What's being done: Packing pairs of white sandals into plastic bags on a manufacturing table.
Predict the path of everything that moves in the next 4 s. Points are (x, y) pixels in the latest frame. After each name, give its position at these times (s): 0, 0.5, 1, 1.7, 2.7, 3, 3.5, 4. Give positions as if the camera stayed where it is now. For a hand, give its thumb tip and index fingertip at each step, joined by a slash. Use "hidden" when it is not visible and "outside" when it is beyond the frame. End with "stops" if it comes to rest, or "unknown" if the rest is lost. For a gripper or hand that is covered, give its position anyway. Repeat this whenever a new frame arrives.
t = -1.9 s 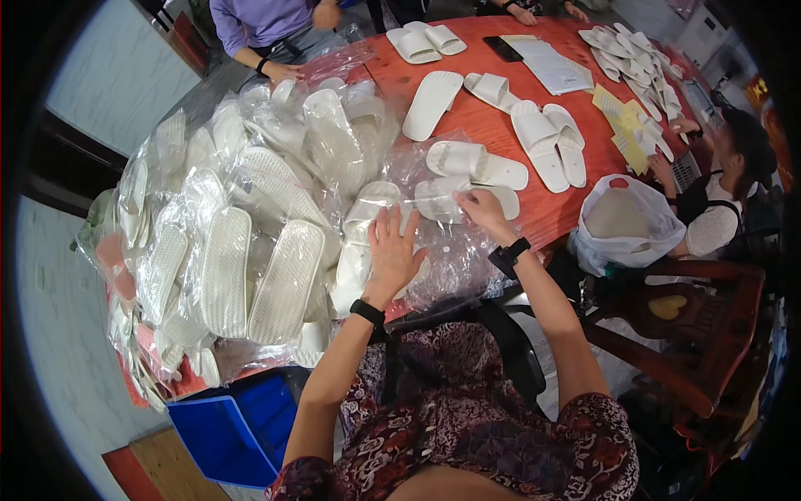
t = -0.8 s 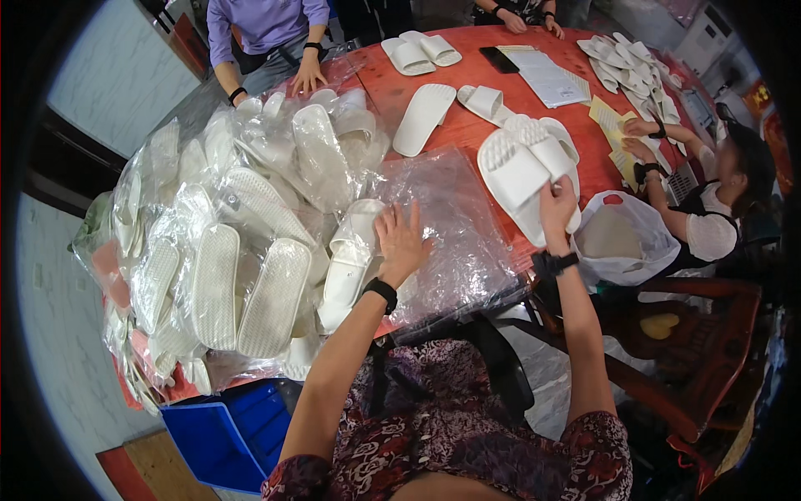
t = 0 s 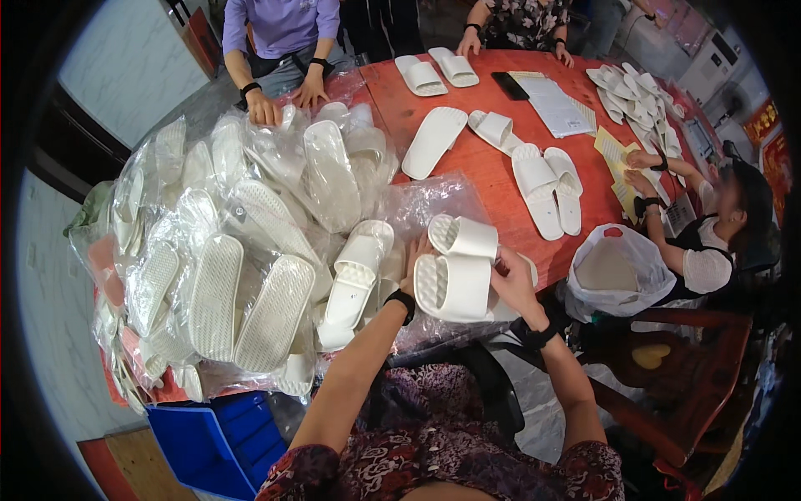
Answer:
pair of white sandals: (468, 271) (468, 227) stops
white slide sandal: (357, 278) (357, 278) (357, 278) (361, 271) (326, 304) (345, 303) (352, 304) (356, 301)
white slide sandal: hidden (391, 275) (391, 275) (390, 270) (393, 290) (406, 295) (404, 312) (404, 312)
left hand: (452, 271)/(446, 242) (444, 303)/(432, 269) (377, 310)/(362, 289) (370, 311)/(329, 281) (352, 354)/(297, 334) (368, 349)/(319, 331) (373, 347)/(327, 327) (373, 333)/(334, 309)
right hand: (484, 264)/(489, 257) (479, 218)/(485, 215) (491, 222)/(493, 212) (375, 281)/(368, 271) (397, 286)/(394, 290) (403, 299)/(398, 300) (388, 256)/(390, 251) (386, 256)/(385, 252)

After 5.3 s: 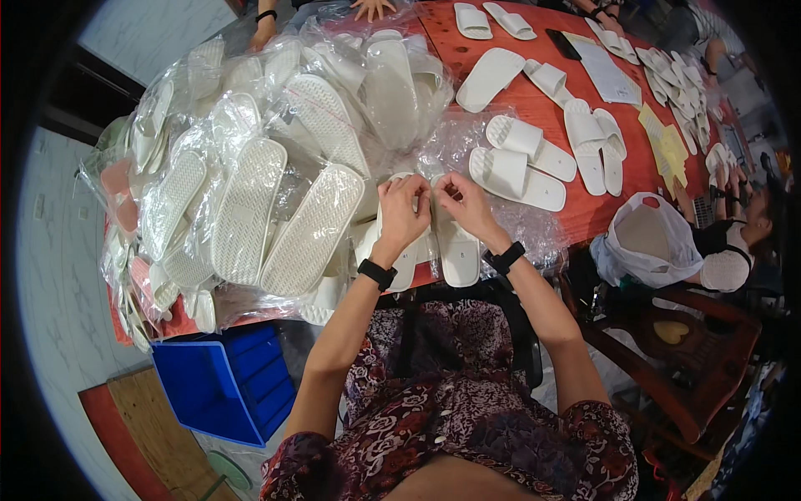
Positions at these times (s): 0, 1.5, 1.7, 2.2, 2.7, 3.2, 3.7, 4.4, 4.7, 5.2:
white slide sandal: (457, 240) (457, 222) stops
left hand: (425, 195)/(426, 192) (396, 240)/(378, 207) (395, 243)/(378, 211) (313, 315)/(299, 304) (252, 314)/(238, 327) (254, 289)/(234, 302) (257, 284)/(228, 298) (262, 281)/(235, 290) stops
right hand: (437, 194)/(441, 192) (437, 247)/(448, 226) (424, 237)/(440, 217) (437, 264)/(441, 247) (395, 281)/(395, 276) (391, 280)/(390, 273) (399, 282)/(397, 279) (394, 280)/(391, 275) (398, 279)/(397, 275) (411, 260)/(411, 263)

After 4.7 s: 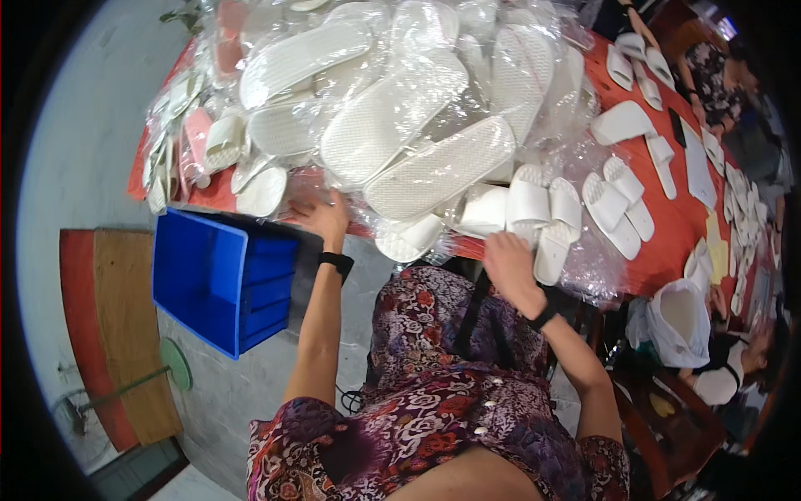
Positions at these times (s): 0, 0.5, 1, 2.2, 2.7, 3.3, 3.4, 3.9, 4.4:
left hand: (335, 191)/(301, 186) (336, 190)/(300, 184) (339, 189)/(305, 184) (447, 225)/(442, 208) (555, 226)/(557, 229) (558, 191)/(562, 184) (556, 188)/(562, 181) (549, 178)/(550, 177) (550, 183)/(549, 183)
right hand: (491, 250)/(492, 246) (520, 238)/(517, 241) (599, 252)/(594, 255) (640, 242)/(636, 232) (559, 244)/(555, 244) (556, 257)/(551, 261) (554, 257)/(550, 262) (553, 247)/(548, 251) (551, 224)/(545, 225)

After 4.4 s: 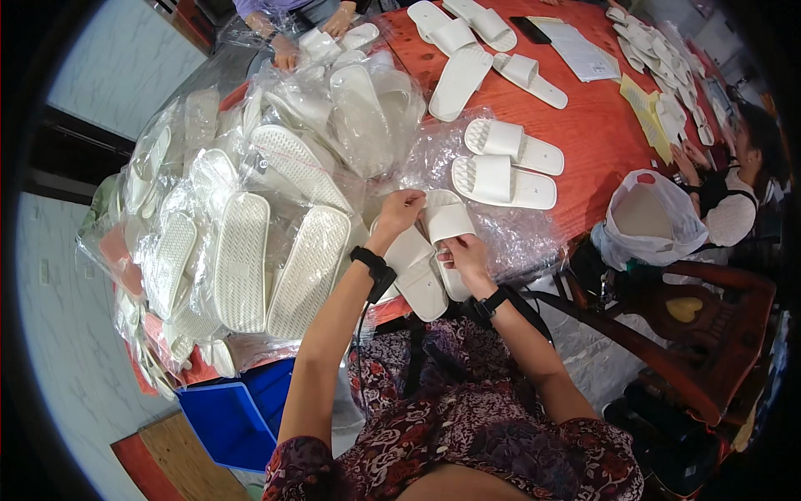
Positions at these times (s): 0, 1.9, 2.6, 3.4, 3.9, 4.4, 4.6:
left hand: (421, 200)/(423, 198) (391, 228)/(384, 233) (394, 230)/(387, 234) (436, 283)/(436, 284) (448, 283)/(448, 282) (438, 276)/(440, 282) (438, 275)/(441, 279)
right hand: (446, 235)/(443, 239) (411, 253)/(417, 253) (416, 249)/(417, 255) (438, 263)/(436, 278) (459, 253)/(442, 266) (451, 272)/(445, 277) (447, 286)/(445, 290)

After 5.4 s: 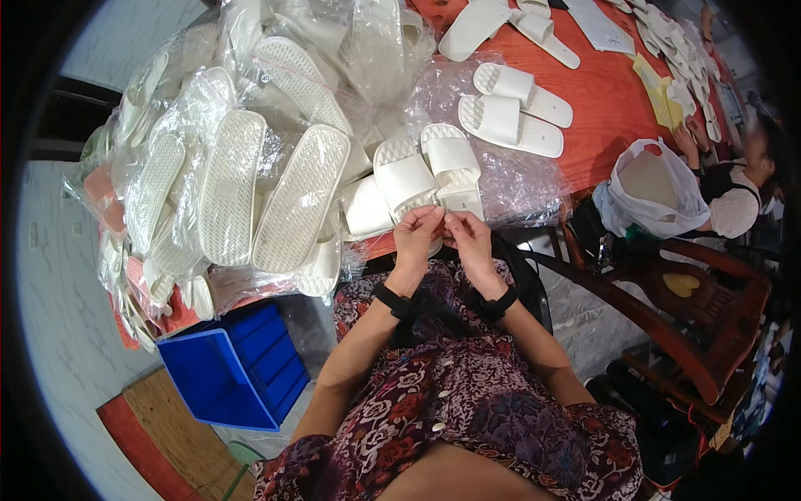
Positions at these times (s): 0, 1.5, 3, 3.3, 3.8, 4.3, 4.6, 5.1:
white slide sandal: (407, 187) (407, 187) (407, 187) (407, 187) (407, 187) (413, 197) (482, 163) (568, 92)
white slide sandal: (453, 170) (453, 170) (453, 170) (453, 170) (453, 170) (454, 169) (497, 155) (599, 96)
left hand: (439, 210)/(437, 208) (433, 208)/(438, 215) (433, 210)/(438, 218) (434, 208)/(437, 216) (426, 220)/(422, 215) (374, 214)/(371, 190) (377, 213)/(373, 188) (355, 239)/(352, 221)
right hand: (449, 216)/(445, 218) (444, 214)/(443, 214) (442, 213)/(440, 216) (444, 211)/(441, 214) (445, 204)/(458, 188) (436, 186)/(440, 179) (499, 147)/(494, 141) (593, 86)/(595, 89)

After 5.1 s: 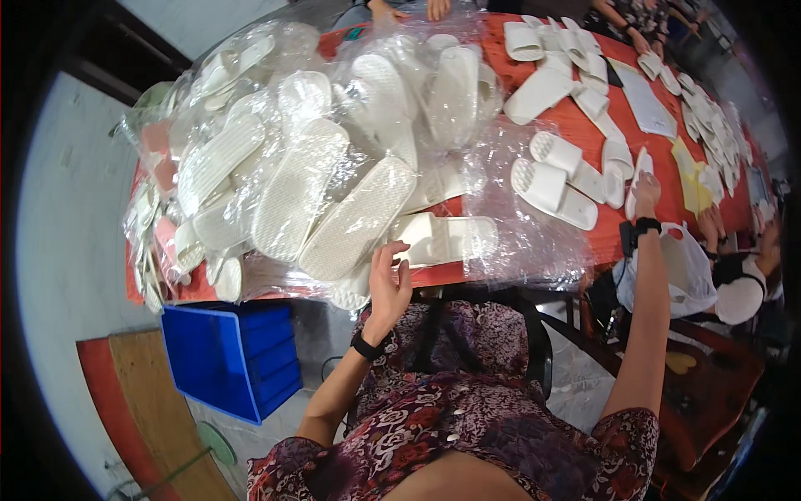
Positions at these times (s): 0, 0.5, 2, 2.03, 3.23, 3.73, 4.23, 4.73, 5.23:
pair of white sandals: (438, 219) (438, 219) (445, 235) (446, 235) (475, 238) (468, 240) stops
left hand: (402, 264)/(404, 246) (381, 261)/(377, 236) (348, 240)/(352, 199) (348, 239)/(351, 198) (382, 253)/(369, 221) (429, 259)/(422, 228) (437, 255)/(430, 223) (440, 245)/(437, 219) (453, 212)/(448, 200)
right hand: (639, 168)/(640, 172) (447, 225)/(455, 206) (458, 199)/(454, 211) (459, 199)/(454, 212) (483, 228)/(487, 219) (478, 252)/(486, 241) (477, 191)/(478, 184) (464, 197)/(464, 194) (465, 198)/(463, 196)

